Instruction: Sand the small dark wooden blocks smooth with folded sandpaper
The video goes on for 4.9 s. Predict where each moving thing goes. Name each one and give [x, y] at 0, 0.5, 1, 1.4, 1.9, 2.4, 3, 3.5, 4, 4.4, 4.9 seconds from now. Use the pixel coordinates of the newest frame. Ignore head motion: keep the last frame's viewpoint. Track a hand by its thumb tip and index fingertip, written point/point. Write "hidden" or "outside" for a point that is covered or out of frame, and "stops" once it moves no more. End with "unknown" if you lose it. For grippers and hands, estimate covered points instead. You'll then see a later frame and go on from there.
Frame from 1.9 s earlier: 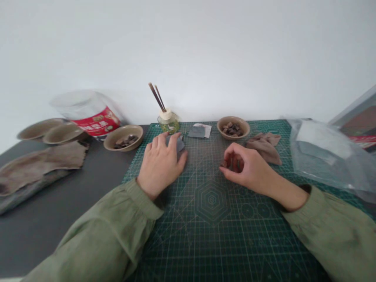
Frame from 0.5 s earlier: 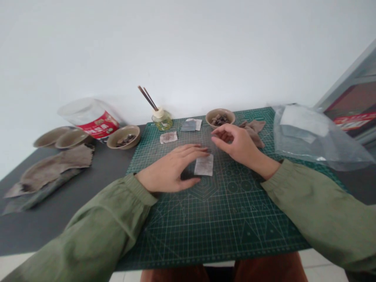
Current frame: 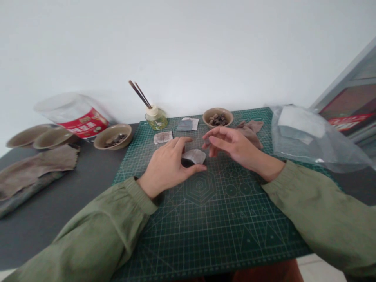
small grey sandpaper piece: [194, 157] [194, 162] [195, 159] [202, 160] stops
small dark wooden block: [207, 141] [203, 148] [206, 146] [207, 158] [207, 158] [208, 158] [208, 159] [209, 159] [208, 160] stops
left hand: [207, 168]/[193, 142] [197, 169]/[199, 152] [197, 167]/[195, 156] [200, 168]/[203, 162] [199, 167]/[206, 167] [199, 167]/[204, 163] [200, 167]/[206, 164] [200, 167]/[205, 165] stops
right hand: [206, 139]/[205, 139] [206, 149]/[201, 143] [202, 149]/[205, 147] [205, 165]/[207, 157] [207, 160]/[208, 158] [209, 159]/[210, 157] [209, 161]/[209, 159] [209, 161]/[209, 159] [209, 162]/[208, 160] stops

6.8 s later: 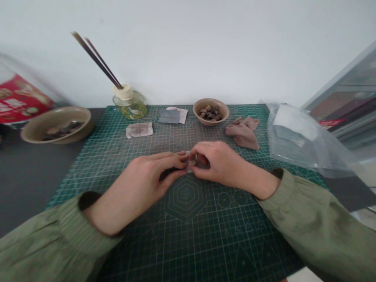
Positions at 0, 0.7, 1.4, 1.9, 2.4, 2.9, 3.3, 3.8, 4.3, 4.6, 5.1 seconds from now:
small grey sandpaper piece: [189, 162] [193, 162] [180, 161] stops
small dark wooden block: [192, 163] [198, 158] [190, 163] [189, 169] [188, 166] [190, 169] [192, 172] [190, 169] [186, 163] [188, 164] [184, 162]
pinkish-brown wiping cloth: [243, 132] [243, 132] [243, 132] [243, 132] [243, 132] [243, 132] [243, 132] [243, 132] [239, 129] [240, 127] [192, 148]
left hand: [186, 171]/[191, 166] [187, 173]/[191, 168] [183, 171]/[184, 163] [185, 177]/[182, 167] [184, 175]/[182, 166] [186, 178]/[189, 171] [184, 177]/[187, 172] [183, 176]/[185, 168] [185, 171]/[179, 169] [188, 172]/[186, 165] [184, 172]/[184, 163]
right hand: [195, 166]/[193, 163] [201, 162]/[198, 158] [192, 176]/[193, 159] [191, 172]/[191, 161] [191, 180]/[190, 160] [185, 179]/[190, 161] [185, 198]/[178, 159] [192, 172]/[187, 154] [236, 134]/[239, 126] [239, 130]/[238, 128] [204, 154]/[196, 157]

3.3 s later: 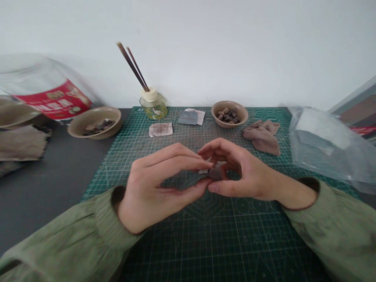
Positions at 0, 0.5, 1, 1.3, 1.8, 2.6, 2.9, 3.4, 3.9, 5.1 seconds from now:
small dark wooden block: [215, 173] [213, 169] [208, 164] [209, 164] [205, 162] hidden hidden hidden hidden [210, 180]
pinkish-brown wiping cloth: [263, 136] [263, 136] [258, 132] [259, 130] [216, 149] [206, 154] [212, 148] [211, 150] [208, 154] [209, 148]
left hand: [207, 177]/[212, 172] [205, 176]/[210, 168] [206, 171]/[201, 169] [209, 172]/[207, 165] [205, 172]/[206, 163] [206, 174]/[203, 167] [204, 170]/[202, 160] [204, 168]/[202, 158] [205, 168]/[202, 158] [207, 190]/[215, 178]
right hand: [207, 197]/[201, 159] [216, 172]/[209, 155] [255, 137]/[258, 129] [258, 133]/[257, 131] [226, 155]/[219, 158] [225, 159]/[210, 167] [228, 157]/[215, 162] [232, 151]/[216, 156] [228, 153]/[215, 157] [226, 153]/[217, 149]

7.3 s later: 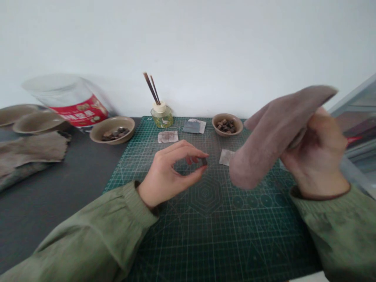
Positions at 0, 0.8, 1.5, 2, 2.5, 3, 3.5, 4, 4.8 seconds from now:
small grey sandpaper piece: [227, 158] [227, 158] [227, 158] [227, 158] [213, 172] stops
small dark wooden block: [204, 161] [224, 171] [212, 159] [222, 157] [218, 167] stops
pinkish-brown wiping cloth: [275, 133] [254, 136] [257, 138] stops
left hand: [204, 167]/[208, 159] [221, 180]/[227, 177] [212, 165]/[214, 158] [218, 179]/[223, 160] [211, 178]/[215, 167] [214, 170]/[220, 156] [226, 127]/[228, 132] [226, 128]/[224, 135] [222, 144]/[223, 139]
right hand: [307, 106]/[277, 123] [259, 150]/[251, 146] [208, 165]/[211, 155] [223, 159]/[223, 158] [218, 170]/[220, 166] stops

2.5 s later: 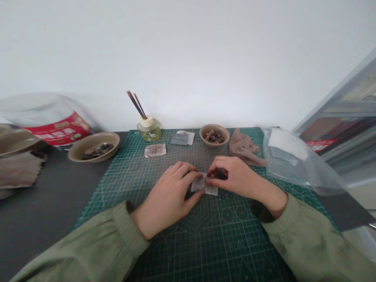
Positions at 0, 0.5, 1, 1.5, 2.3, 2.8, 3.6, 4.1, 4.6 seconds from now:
left hand: [200, 191]/[204, 180] [202, 184]/[207, 169] [214, 138]/[217, 142] [214, 139]/[213, 145] [209, 156]/[211, 150] [206, 187]/[204, 177] [200, 185]/[204, 175] stops

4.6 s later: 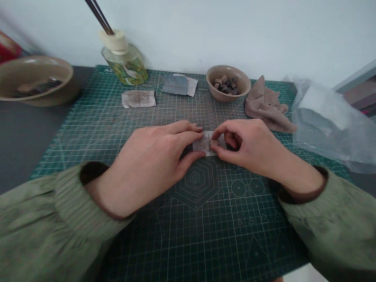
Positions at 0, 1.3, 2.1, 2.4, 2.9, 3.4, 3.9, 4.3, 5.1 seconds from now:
small dark wooden block: [213, 143] [208, 142] [205, 144] [207, 139] [219, 135] [217, 142] [219, 145] stops
left hand: [202, 153]/[207, 140] [201, 153]/[207, 141] [200, 152]/[205, 138] [200, 152]/[205, 137] [218, 151]/[215, 132] [216, 148]/[217, 139] [212, 151]/[223, 146] [214, 152]/[220, 144] [213, 154]/[218, 151]
right hand: [214, 146]/[213, 143] [211, 147]/[209, 142] [210, 148]/[209, 143] [209, 144]/[209, 139] [216, 148]/[218, 132] [218, 162]/[221, 136] [211, 172]/[222, 135] [217, 165]/[222, 136] [212, 173]/[220, 140]

